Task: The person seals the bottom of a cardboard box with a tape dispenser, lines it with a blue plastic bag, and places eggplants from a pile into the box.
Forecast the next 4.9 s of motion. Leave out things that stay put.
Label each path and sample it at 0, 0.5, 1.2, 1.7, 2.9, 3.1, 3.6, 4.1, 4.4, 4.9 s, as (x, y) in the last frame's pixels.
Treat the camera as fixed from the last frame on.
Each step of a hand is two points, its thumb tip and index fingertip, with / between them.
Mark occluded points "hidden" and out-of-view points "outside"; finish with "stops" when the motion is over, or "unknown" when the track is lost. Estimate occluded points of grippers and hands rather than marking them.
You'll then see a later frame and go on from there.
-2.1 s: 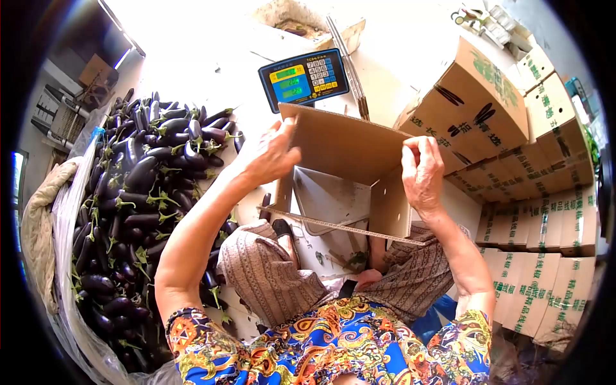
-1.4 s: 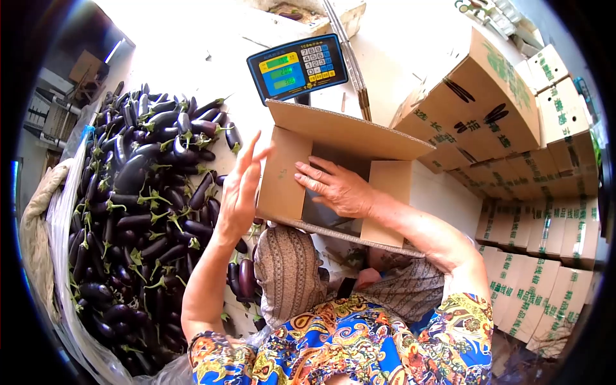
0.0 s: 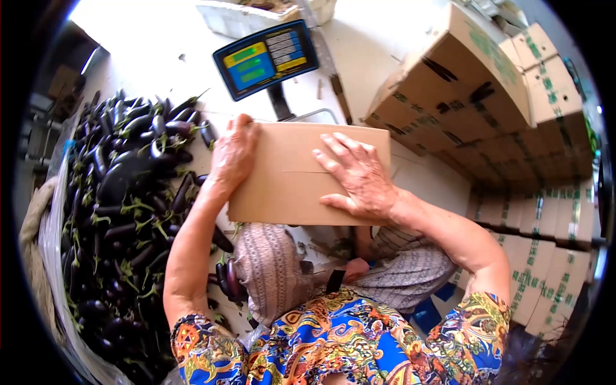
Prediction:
cardboard box: (310, 174) (286, 182) (276, 191) (281, 189) (317, 175) (315, 178) (306, 182) stops
yellow tape dispenser: hidden (422, 234) (423, 219) (436, 200) (294, 154) (292, 160) (265, 161) (236, 165) (250, 169) (238, 165)
left hand: (255, 127)/(250, 122) (253, 122)/(252, 122) (251, 123)/(247, 124) (255, 120)/(252, 122) (244, 126)/(240, 117) (242, 137)/(252, 129) (261, 141)/(272, 155) (226, 148)/(232, 155) (179, 166)/(184, 176) (223, 168)/(225, 177)
right hand: (324, 199)/(320, 153) (430, 214)/(432, 209) (412, 226)/(432, 219) (446, 201)/(440, 198) (330, 180)/(329, 133) (330, 186)/(328, 137) (314, 184)/(308, 137) (288, 188)/(287, 140) (303, 192)/(302, 146) (291, 184)/(290, 144)

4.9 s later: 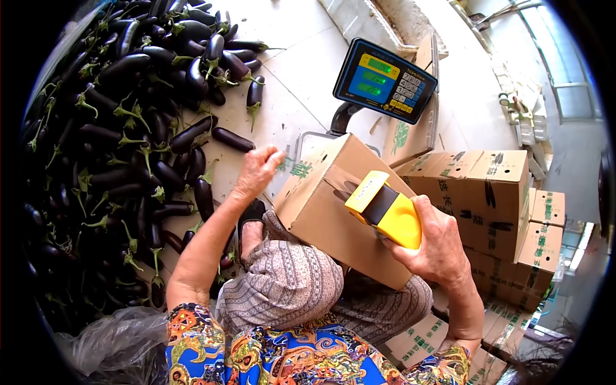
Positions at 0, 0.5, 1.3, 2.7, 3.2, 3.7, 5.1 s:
cardboard box: (342, 212) (342, 209) (349, 218) (391, 229) (392, 229) (397, 227) (398, 203)
yellow tape dispenser: (385, 209) (380, 207) (389, 212) (402, 258) (416, 250) (399, 268) (399, 268)
left hand: (283, 152)/(278, 162) (296, 174)/(292, 172) (363, 156)/(358, 121) (367, 150)/(360, 118) (365, 152)/(360, 120) (369, 159)/(377, 121) (358, 137)/(350, 145)
right hand: (393, 240)/(412, 207) (387, 238)/(405, 202) (397, 239)/(413, 204) (400, 271)/(411, 259) (388, 245)/(391, 240) (450, 229)/(431, 214) (468, 211)/(454, 193)

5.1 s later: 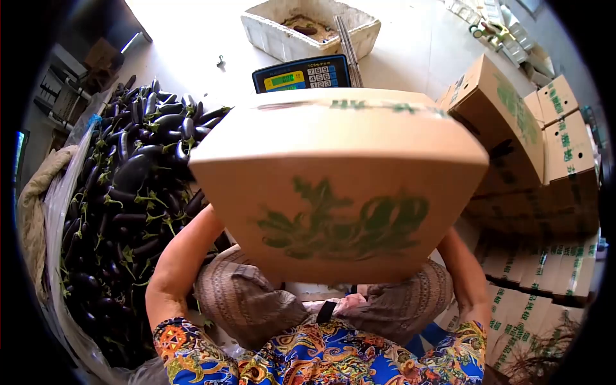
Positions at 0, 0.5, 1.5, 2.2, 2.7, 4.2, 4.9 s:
cardboard box: (337, 183) (332, 233) (317, 243) (305, 230) (321, 234) (342, 320) (342, 320)
blue plastic bag: hidden hidden hidden hidden hidden (413, 304) (446, 346)
left hand: (259, 148)/(276, 155) (269, 191)/(284, 198) (288, 192)/(280, 175) (270, 192)/(262, 185) (264, 196)/(260, 183) (347, 308)/(359, 286) (449, 348)/(446, 338)
right hand: (412, 153)/(398, 144) (397, 211)/(387, 199) (353, 213)/(384, 176) (375, 208)/(384, 201) (376, 220)/(383, 203) (440, 309)/(444, 308) (468, 365)/(474, 350)

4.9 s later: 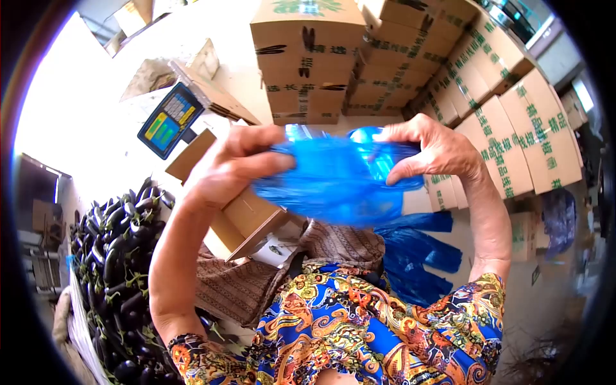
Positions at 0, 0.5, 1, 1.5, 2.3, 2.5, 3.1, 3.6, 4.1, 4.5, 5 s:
blue plastic bag: (337, 178) (148, 216) (190, 222) (230, 183) (259, 190) (254, 194) (251, 191) (236, 188) (218, 198) (206, 199) (199, 181)
left hand: (287, 159)/(287, 159) (69, 219)/(70, 169) (178, 143)/(182, 139) (212, 180)/(210, 168) (316, 252)/(318, 228) (263, 220)/(259, 208) (249, 173)/(244, 158) (160, 197)/(159, 186) (131, 208)/(135, 206) (129, 213)/(132, 208) (131, 184)/(134, 186)
right hand: (385, 177)/(375, 159) (237, 140)/(237, 138) (212, 156)/(218, 159) (247, 151)/(237, 146) (285, 155)/(279, 149) (277, 158)/(275, 157) (261, 186)/(257, 179) (298, 117)/(288, 117) (327, 136)/(316, 124) (252, 156)/(248, 154) (225, 112)/(225, 112)

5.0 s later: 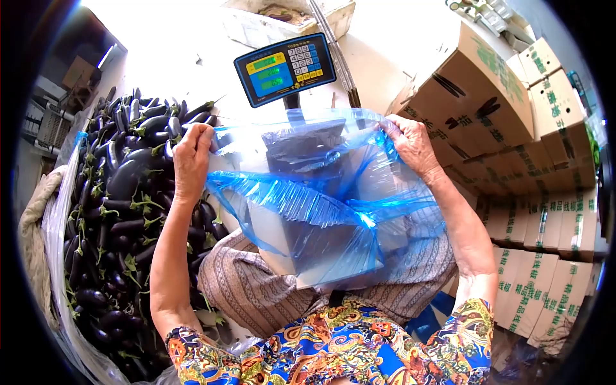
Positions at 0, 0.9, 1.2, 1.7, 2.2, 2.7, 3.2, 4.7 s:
blue plastic bag: (322, 197) (315, 176) (318, 170) (315, 178) (322, 217) (329, 207) (318, 203) (325, 206)
left hand: (209, 129)/(212, 132) (221, 155)/(215, 147) (270, 197)/(270, 170) (283, 232)/(290, 204) (269, 304)/(272, 301) (248, 255)/(250, 239) (260, 218)/(264, 202) (309, 201)/(310, 200)
right hand: (383, 125)/(380, 121) (392, 125)/(398, 123) (353, 212)/(352, 198) (377, 184)/(378, 189) (402, 285)/(393, 282) (412, 247)/(415, 241) (357, 205)/(362, 168) (332, 235)/(334, 235)

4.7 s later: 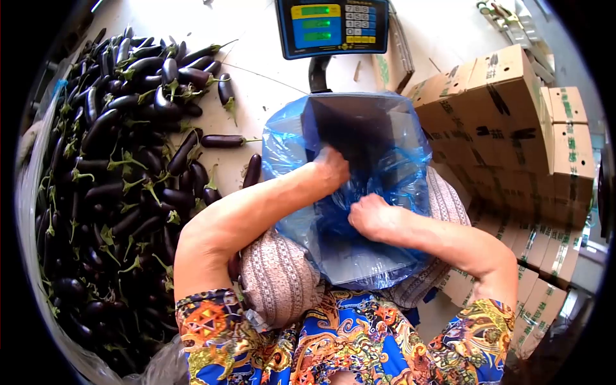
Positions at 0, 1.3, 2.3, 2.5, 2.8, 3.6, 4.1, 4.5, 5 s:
cardboard box: (351, 188) (340, 169) stops
blue plastic bag: (351, 188) (351, 178) (347, 186) (345, 182) (331, 168) stops
dark purple eggplant: (183, 154) (183, 154) (193, 162) (199, 166) (251, 95) hidden hidden hidden hidden
dark purple eggplant: hidden hidden hidden hidden hidden hidden (179, 229) (309, 103) hidden
left hand: (333, 180)/(333, 177) (258, 200)/(260, 193) (178, 171)/(195, 175) (184, 190)/(208, 184) (256, 174)/(242, 129) (200, 236)/(195, 235) (195, 221)/(179, 213) (281, 133)/(288, 98) (211, 228)/(213, 223)
right hand: (359, 223)/(359, 222) (351, 169)/(342, 159) (304, 193)/(301, 175) (308, 174)/(303, 167) (305, 153)/(287, 109) (315, 163)/(317, 147) (324, 143)/(321, 136) (304, 155)/(309, 110) (329, 140)/(335, 130)

